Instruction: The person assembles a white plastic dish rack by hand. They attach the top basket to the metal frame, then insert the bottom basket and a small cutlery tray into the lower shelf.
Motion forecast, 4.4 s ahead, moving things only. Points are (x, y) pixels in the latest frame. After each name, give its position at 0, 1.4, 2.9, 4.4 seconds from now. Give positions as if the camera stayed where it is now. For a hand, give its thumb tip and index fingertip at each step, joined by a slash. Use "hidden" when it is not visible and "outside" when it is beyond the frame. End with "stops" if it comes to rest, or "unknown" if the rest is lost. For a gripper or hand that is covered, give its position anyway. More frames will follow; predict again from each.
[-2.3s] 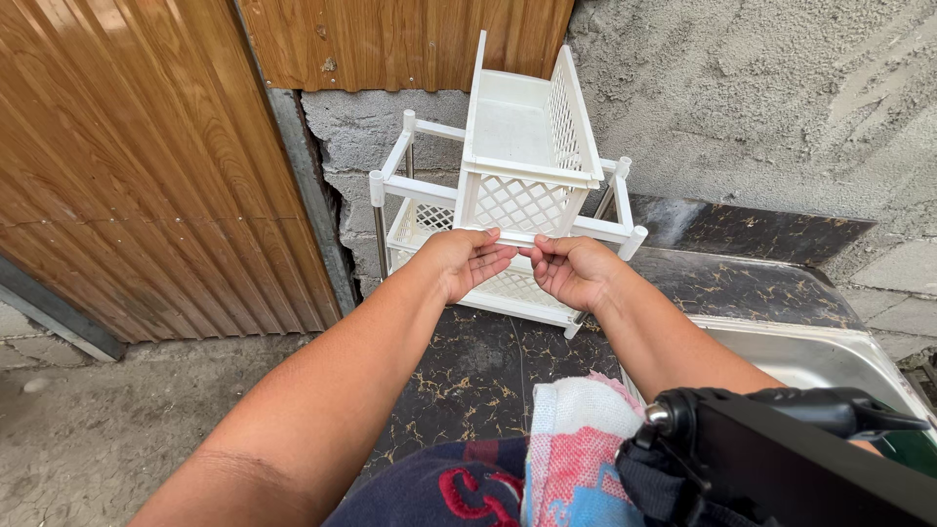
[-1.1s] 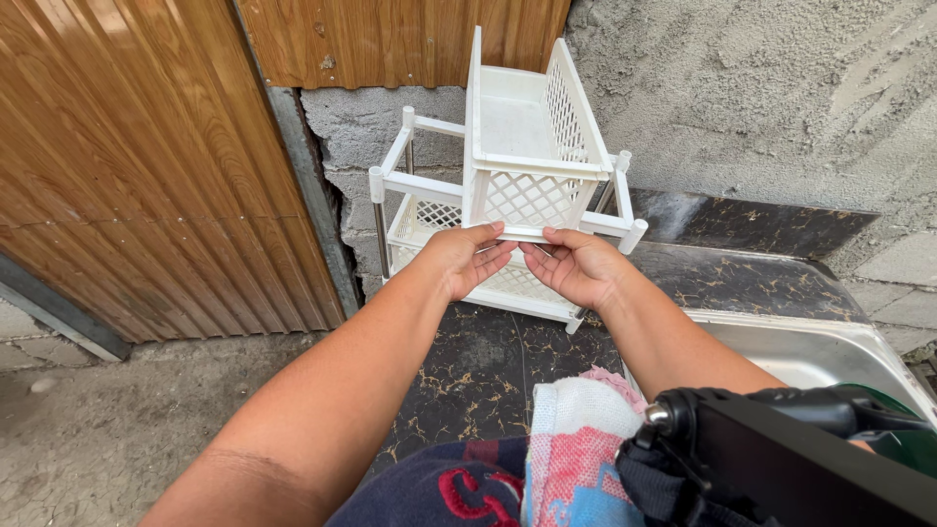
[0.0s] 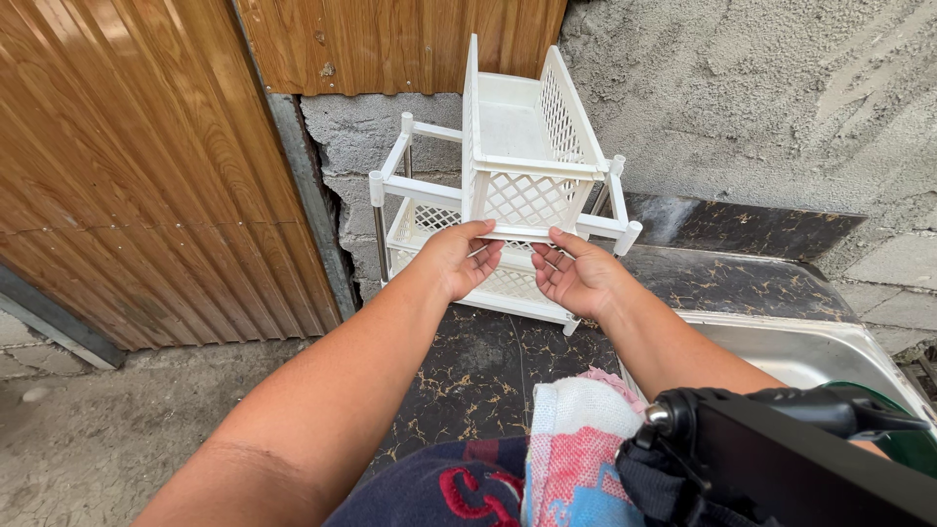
white lattice basket with one open end: (527, 145) (525, 140) (515, 145) (501, 180)
left hand: (493, 222)/(491, 226) (474, 222)/(480, 223) (475, 228)/(476, 231) (362, 151)/(402, 186)
right hand: (552, 231)/(548, 237) (558, 227)/(551, 232) (524, 234)/(521, 242) (597, 269)/(564, 242)

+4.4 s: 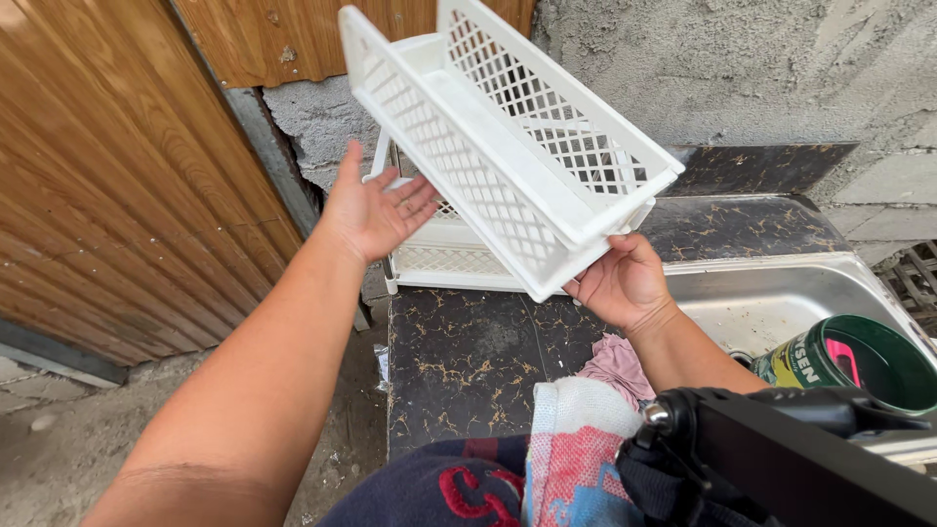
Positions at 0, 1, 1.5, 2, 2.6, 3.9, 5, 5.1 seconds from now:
white lattice basket with one open end: (505, 154) (580, 186) (579, 164) (558, 170) (556, 136) (753, 135) (767, 135) (757, 136)
rack base with metal posts and white basket: (476, 252) (476, 252) (476, 252) (476, 252) (476, 252) (495, 244) stops
left hand: (353, 138)/(398, 170) (401, 158)/(445, 171) (605, 294)/(526, 236) (515, 255)/(517, 240) (393, 167)/(426, 165) (435, 184)/(449, 193) (437, 191)/(451, 200) (438, 191)/(454, 199)
right hand: (616, 237)/(577, 212) (712, 217)/(667, 203) (657, 275)/(626, 265) (566, 285)/(556, 274) (690, 150)/(654, 155) (848, 190)/(815, 169) (878, 189)/(844, 173) (868, 190)/(831, 175)

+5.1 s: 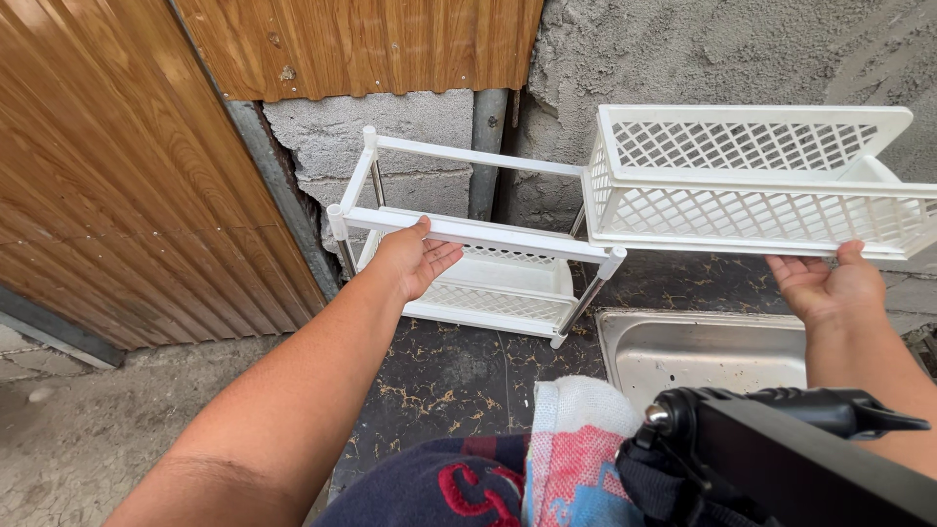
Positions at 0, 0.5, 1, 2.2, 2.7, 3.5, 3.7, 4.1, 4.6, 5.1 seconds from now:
white lattice basket with one open end: (750, 184) (752, 191) (745, 187) (765, 167) (764, 180) (762, 179) (766, 174) (765, 168) (765, 179) (764, 168)
right hand: (859, 248)/(823, 229) (844, 254)/(810, 247) (841, 246)/(813, 242) (909, 223)/(868, 206) (881, 243)/(847, 228) (877, 243)/(844, 229) (888, 238)/(864, 221) (895, 227)/(871, 213) (874, 239)/(848, 226) (840, 222)/(812, 216)

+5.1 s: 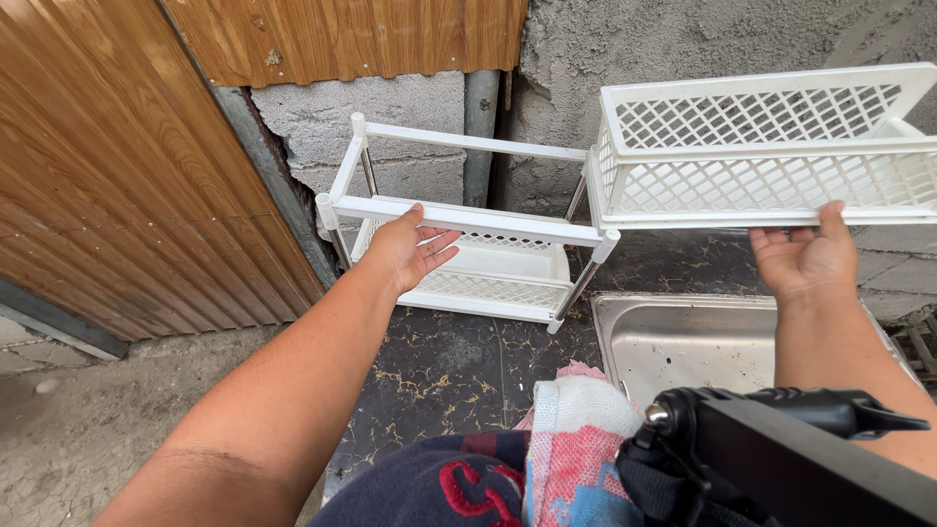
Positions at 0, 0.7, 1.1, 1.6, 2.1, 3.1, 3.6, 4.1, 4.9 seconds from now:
white lattice basket with one open end: (764, 151) (777, 155) (739, 180) (729, 198) (763, 215) (742, 211) (763, 225) (732, 224) (694, 144)
white rectangular plastic rack frame: (468, 181) (448, 191) (407, 226) (426, 228) (411, 244) (437, 226) (443, 230) (444, 228) (491, 208)
rack base with metal posts and white basket: (473, 266) (454, 281) (418, 302) (421, 303) (428, 309) (442, 301) (447, 303) (447, 302) (476, 291)
left hand: (419, 206)/(432, 216) (420, 207)/(421, 215) (358, 208)/(348, 211) (384, 228)/(380, 197) (387, 209)/(424, 196) (411, 197)/(434, 184) (433, 202)/(432, 176) (281, 210)/(287, 254) (372, 245)/(376, 246)
right hand: (841, 205)/(812, 199) (821, 221)/(798, 203) (777, 236)/(755, 222) (758, 250)/(740, 238) (795, 277)/(773, 262) (774, 271)/(752, 257) (768, 289)/(748, 267) (739, 284)/(721, 261) (712, 214)/(694, 197)

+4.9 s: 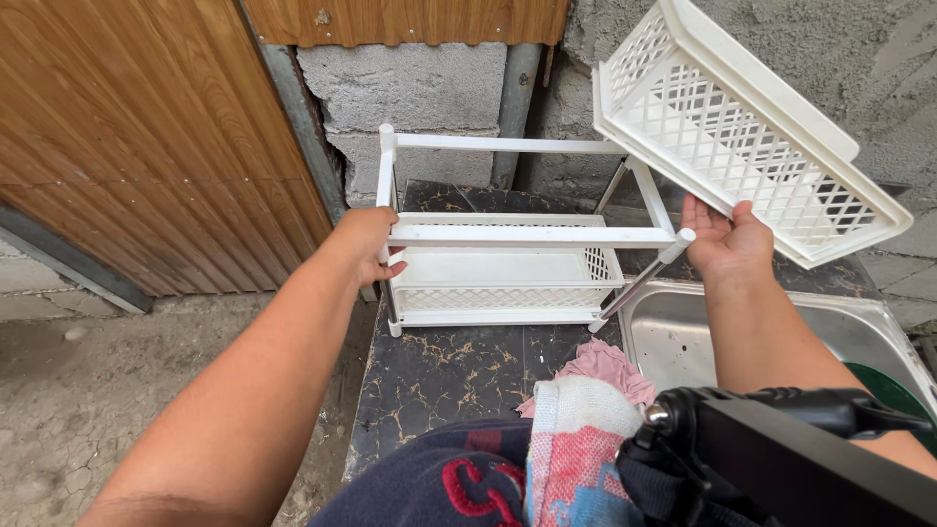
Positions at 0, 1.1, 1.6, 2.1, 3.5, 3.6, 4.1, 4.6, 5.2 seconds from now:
white lattice basket with one open end: (739, 135) (764, 133) (764, 131) (764, 137) (756, 96) (713, 91) (636, 111) (594, 99) (522, 93)
left hand: (399, 216)/(402, 218) (413, 227)/(417, 241) (410, 233)/(406, 251) (404, 249)/(390, 237) (401, 185)/(366, 155) (456, 141)/(447, 126) (433, 82)/(496, 131) (428, 117)/(484, 156) (389, 111)/(451, 132)
right hand: (750, 210)/(731, 191) (773, 208)/(753, 185) (775, 210)/(757, 190) (772, 215)/(753, 194) (788, 176)/(762, 159) (757, 162)/(732, 150) (709, 144)/(686, 134) (694, 219)/(698, 204) (668, 240)/(666, 230)

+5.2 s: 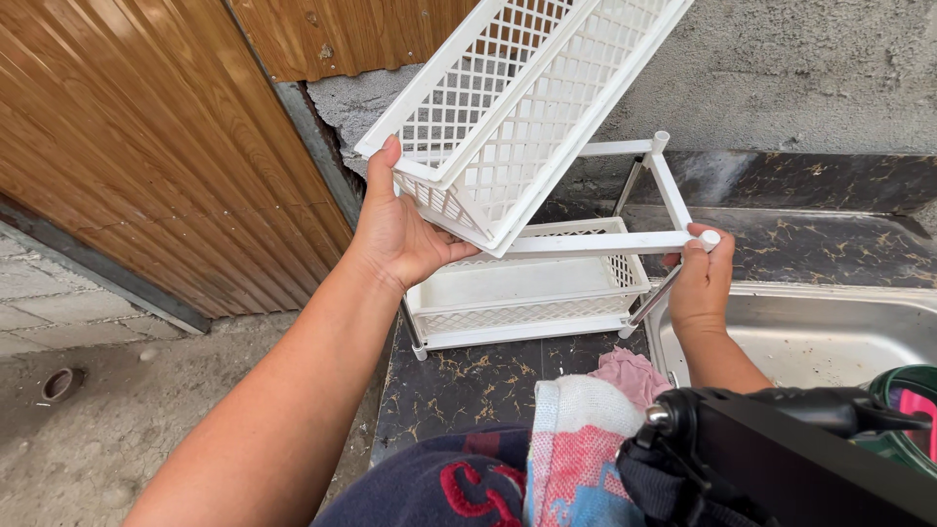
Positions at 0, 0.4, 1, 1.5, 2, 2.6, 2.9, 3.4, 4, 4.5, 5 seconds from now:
white lattice basket with one open end: (520, 102) (501, 103) (379, 55) (577, 50) (660, 88) (497, 48) (448, 38) (333, 44) (319, 76) stops
white rectangular plastic rack frame: (534, 198) (531, 197) (559, 152) (565, 231) (535, 263) (533, 223) (579, 198) (566, 178) (529, 198) (530, 198) (532, 206)
left hand: (390, 135)/(457, 147) (380, 139)/(443, 159) (233, 74)/(366, 90) (384, 54)/(452, 93) (420, 88)/(498, 97) (370, 106)/(444, 97) (322, 89)/(404, 73) (208, 77)/(297, 52) (204, 113)/(285, 98) stops
right hand: (695, 237)/(693, 226) (696, 223)/(691, 225) (781, 158)/(768, 167) (765, 98)/(738, 120) (656, 147)/(637, 160) (595, 242)/(622, 189) (627, 185)/(637, 154) (619, 144)/(597, 126) (564, 162)/(544, 149) (563, 163)/(539, 147) (565, 171)/(541, 157)

